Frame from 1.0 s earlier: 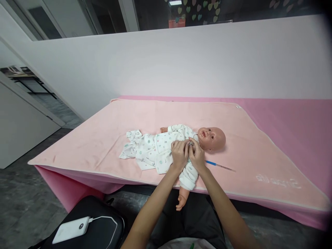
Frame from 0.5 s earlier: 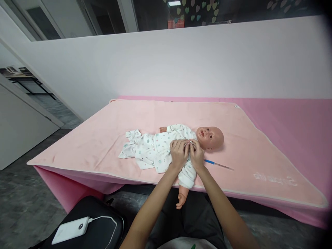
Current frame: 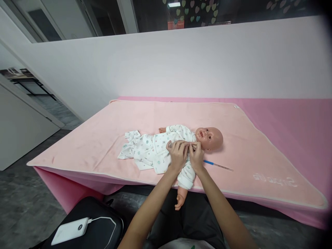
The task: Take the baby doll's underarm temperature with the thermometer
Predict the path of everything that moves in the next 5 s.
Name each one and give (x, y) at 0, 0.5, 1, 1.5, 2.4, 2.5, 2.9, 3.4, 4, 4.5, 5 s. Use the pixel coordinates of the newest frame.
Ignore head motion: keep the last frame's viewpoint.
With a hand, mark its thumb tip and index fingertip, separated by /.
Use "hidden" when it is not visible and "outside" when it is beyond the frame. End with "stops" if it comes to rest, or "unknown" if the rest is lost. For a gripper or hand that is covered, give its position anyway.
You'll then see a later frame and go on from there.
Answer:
left hand: (187, 145)/(189, 144) (187, 147)/(188, 145) (186, 147)/(187, 144) (186, 147)/(187, 144) (186, 146)/(187, 144) (186, 146)/(187, 144) (181, 149)/(183, 145) (176, 151)/(178, 149) (174, 149)/(176, 150) (171, 153)/(171, 150) (166, 154)/(168, 151)
right hand: (191, 145)/(191, 145) (191, 145)/(190, 146) (190, 146)/(188, 144) (190, 145)/(190, 146) (190, 145)/(189, 144) (190, 145)/(189, 143) (194, 145)/(192, 142) (182, 151)/(178, 147) (180, 151)/(177, 149) (183, 150)/(179, 146) (170, 153)/(164, 148)

